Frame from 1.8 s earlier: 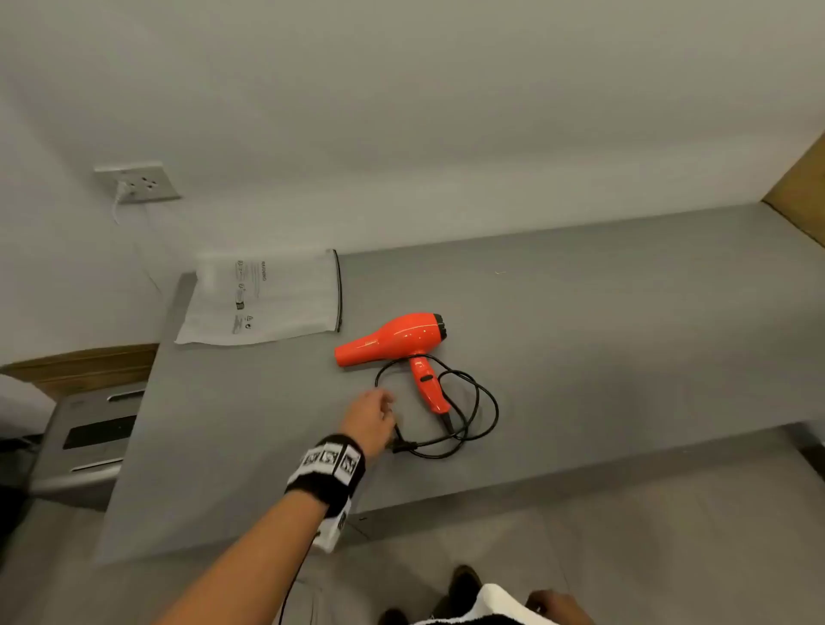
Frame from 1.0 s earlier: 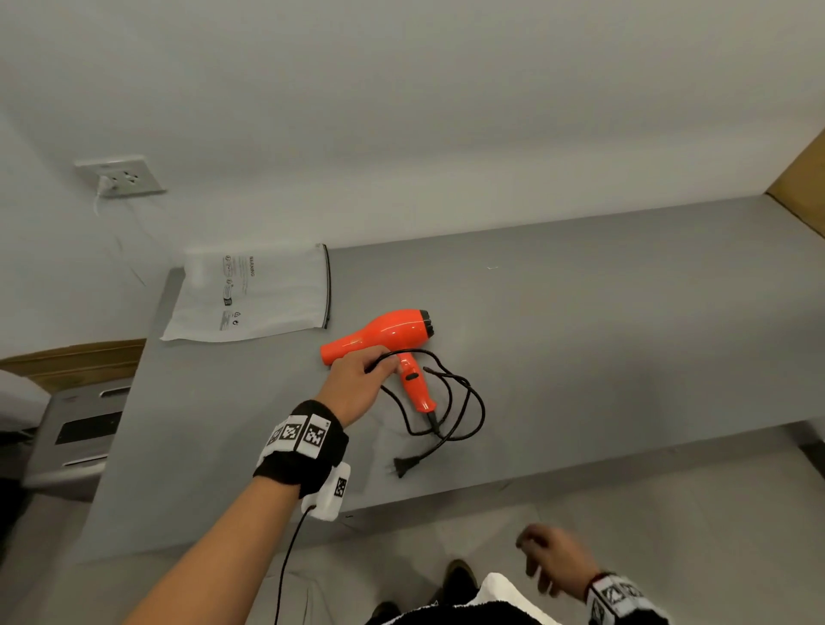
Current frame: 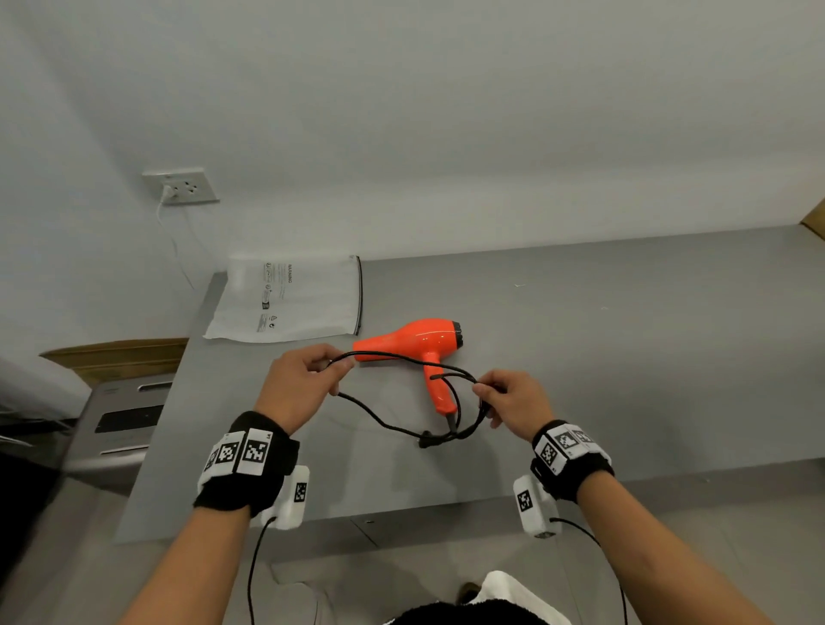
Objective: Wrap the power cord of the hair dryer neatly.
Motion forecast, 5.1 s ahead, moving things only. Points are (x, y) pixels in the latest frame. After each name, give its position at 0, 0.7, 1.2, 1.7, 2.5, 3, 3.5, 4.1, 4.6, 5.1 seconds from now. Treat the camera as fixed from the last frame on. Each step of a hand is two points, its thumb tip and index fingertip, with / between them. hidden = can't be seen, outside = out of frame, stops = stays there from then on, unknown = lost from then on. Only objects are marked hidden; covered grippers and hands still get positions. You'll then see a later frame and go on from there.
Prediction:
orange hair dryer with black cord: (424, 340) (422, 347) (424, 348) (414, 358) (399, 361) (403, 363) (398, 370) (407, 367) (405, 369) (397, 367)
left hand: (348, 359)/(349, 368) (433, 444)/(438, 439) (394, 388)/(406, 386) (334, 398)/(346, 399) (318, 387)/(330, 377) (381, 384)/(372, 337) (350, 378)/(380, 345) (423, 441)/(420, 408) (341, 427)/(355, 450) (342, 392)/(365, 401)
right hand: (478, 387)/(476, 395) (464, 371)/(455, 383) (493, 360)/(482, 370) (574, 329)/(560, 336) (566, 291)/(549, 295) (446, 315)/(433, 326) (408, 349)/(401, 340) (442, 251)/(432, 266) (573, 212)/(560, 214) (415, 360)/(404, 352)

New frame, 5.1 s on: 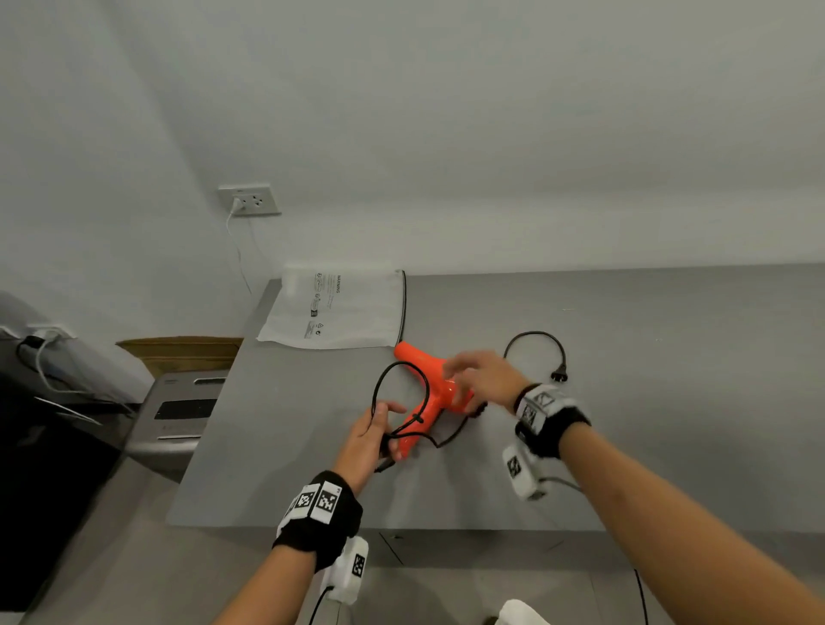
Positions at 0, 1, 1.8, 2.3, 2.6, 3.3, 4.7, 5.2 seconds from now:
orange hair dryer with black cord: (437, 384) (426, 398) (390, 464) (396, 467) (399, 472) (406, 460) (421, 449) (420, 447)
left hand: (382, 404)/(403, 415) (363, 345)/(382, 358) (410, 358)/(413, 387) (412, 361)/(421, 337) (421, 327)/(452, 359) (424, 323)/(413, 365) (440, 323)/(434, 369) (411, 322)/(413, 354)
right hand: (455, 379)/(445, 370) (500, 334)/(486, 282) (431, 350)/(451, 368) (428, 389)/(429, 386) (432, 340)/(445, 344) (435, 351)/(431, 349) (453, 353)/(455, 351) (437, 386)/(446, 395)

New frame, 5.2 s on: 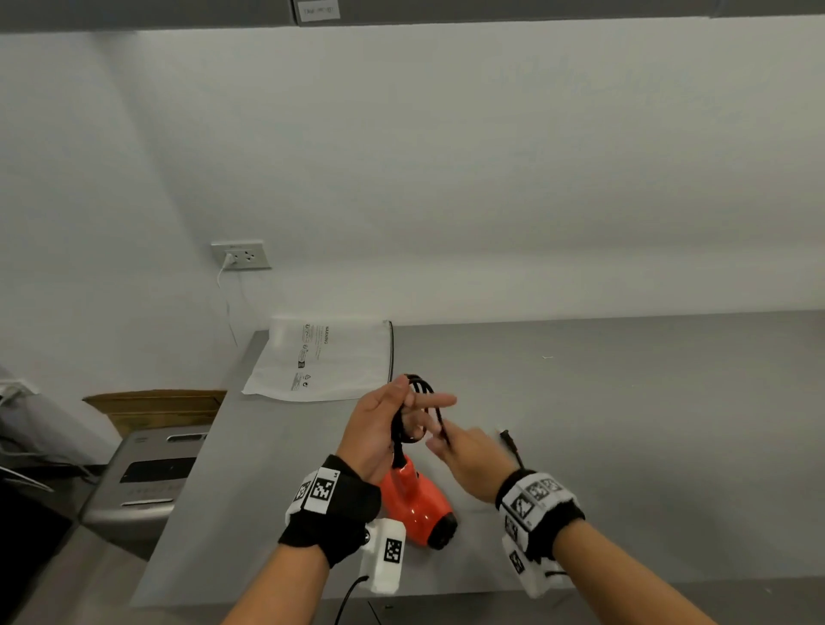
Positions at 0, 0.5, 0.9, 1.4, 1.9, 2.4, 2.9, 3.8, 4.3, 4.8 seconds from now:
left hand: (405, 377)/(408, 408) (430, 381)/(443, 409) (437, 394)/(431, 427) (406, 388)/(412, 409) (402, 380)/(409, 401) (403, 380)/(408, 401) (390, 377)/(396, 397) (398, 384)/(404, 407) (398, 382)/(401, 404) (411, 383)/(418, 400)
right hand: (429, 439)/(437, 448) (451, 408)/(444, 381) (450, 407)/(461, 423) (473, 451)/(473, 466) (484, 449)/(484, 459) (442, 389)/(445, 394) (428, 399)/(433, 403) (465, 424)/(470, 439) (536, 388)/(533, 410) (441, 400)/(436, 403)

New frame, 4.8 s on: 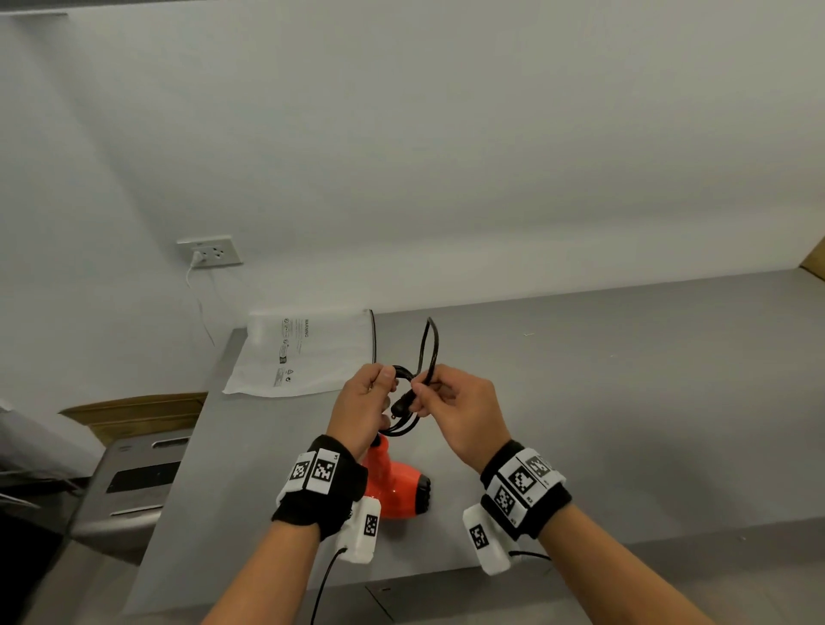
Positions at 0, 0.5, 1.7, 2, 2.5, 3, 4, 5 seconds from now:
left hand: (390, 369)/(398, 386) (378, 373)/(393, 382) (350, 353)/(359, 373) (363, 353)/(384, 365) (388, 360)/(405, 379) (397, 367)/(411, 388) (319, 351)/(304, 340) (406, 369)/(410, 362)
right hand: (420, 384)/(415, 387) (423, 423)/(410, 399) (487, 419)/(489, 445) (416, 402)/(418, 434) (391, 409)/(399, 435) (406, 381)/(411, 381) (425, 364)/(420, 376) (422, 358)/(416, 365)

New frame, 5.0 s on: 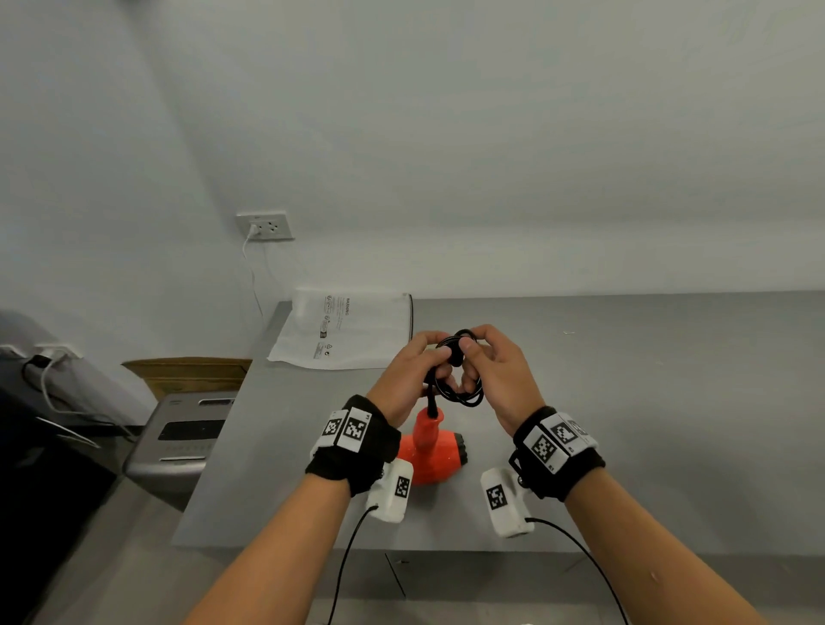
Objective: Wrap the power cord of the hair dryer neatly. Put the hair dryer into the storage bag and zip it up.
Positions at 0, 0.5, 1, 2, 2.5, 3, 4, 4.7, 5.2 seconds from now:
orange hair dryer with black cord: (432, 452) (432, 449) (436, 450) (433, 435) (440, 407) (450, 398) stops
white zippered storage bag: (346, 330) (346, 330) (346, 330) (346, 330) (346, 330) (346, 330) hidden (414, 392) (432, 398)
left hand: (448, 350)/(453, 343) (445, 354)/(450, 333) (440, 341)/(431, 311) (425, 486)/(409, 423) (410, 460)/(409, 409) unknown
right hand: (465, 340)/(458, 346) (455, 345)/(450, 345) (466, 355)/(469, 323) (514, 411)/(517, 369) (533, 480)/(538, 450) unknown

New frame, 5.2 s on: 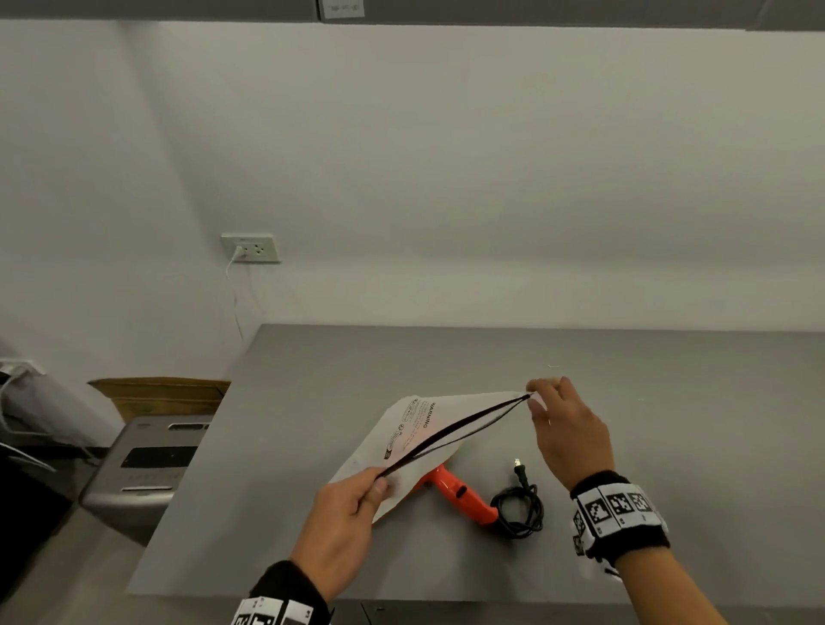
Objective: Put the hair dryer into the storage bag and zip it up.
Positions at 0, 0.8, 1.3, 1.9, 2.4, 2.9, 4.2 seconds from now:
orange hair dryer with black cord: (447, 483) (447, 483) (447, 483) (440, 462) (465, 501) (523, 386) (420, 476)
white zippered storage bag: (415, 439) (395, 403) (405, 426) (367, 463) (397, 487) (353, 454) (358, 496)
left hand: (386, 479)/(412, 476) (424, 413)/(417, 436) (405, 401)/(412, 410) (381, 441)/(381, 436) (406, 457)/(409, 456) (371, 449)/(377, 448) (418, 402)/(418, 382)
right hand: (534, 406)/(533, 396) (430, 434)/(444, 457) (476, 445)/(480, 467) (471, 514)/(494, 489) (462, 522)/(479, 536) (543, 475)/(571, 508) (451, 518)/(480, 537)

